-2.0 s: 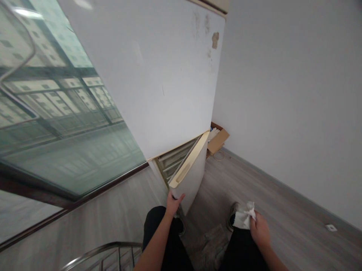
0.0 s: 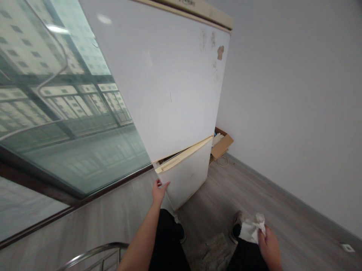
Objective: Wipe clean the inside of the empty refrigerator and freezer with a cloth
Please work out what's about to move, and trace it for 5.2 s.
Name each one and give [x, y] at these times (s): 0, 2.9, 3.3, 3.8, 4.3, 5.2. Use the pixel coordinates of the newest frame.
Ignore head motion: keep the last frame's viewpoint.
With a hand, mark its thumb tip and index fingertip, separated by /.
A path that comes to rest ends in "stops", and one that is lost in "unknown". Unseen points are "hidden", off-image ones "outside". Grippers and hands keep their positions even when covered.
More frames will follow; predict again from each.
left hand: [169, 182]/[161, 180] [170, 185]/[164, 182] [170, 184]/[164, 183] [167, 181]/[162, 178] [166, 178]/[158, 178] [164, 174]/[157, 173]

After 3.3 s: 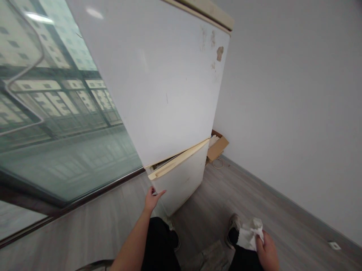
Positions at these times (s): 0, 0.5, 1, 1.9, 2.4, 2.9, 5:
left hand: [164, 191]/[158, 189] [162, 187]/[156, 184] [159, 184]/[151, 183] [158, 179]/[150, 178] [156, 174]/[148, 176] [155, 175]/[149, 177] [146, 157]/[138, 155]

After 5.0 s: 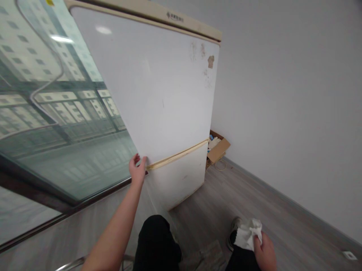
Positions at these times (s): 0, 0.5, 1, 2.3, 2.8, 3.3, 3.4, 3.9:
white wiping cloth: [248, 235] [243, 233] [242, 230] stops
large white refrigerator door: [161, 95] [165, 96] [165, 97] [332, 114] stops
left hand: [146, 157]/[140, 155] [148, 150]/[139, 151] [146, 149]/[139, 151] [150, 161]/[141, 160] [155, 164]/[147, 168] stops
right hand: [254, 236]/[254, 234] [248, 233]/[248, 228] [248, 230]/[247, 228] [244, 226]/[243, 225] stops

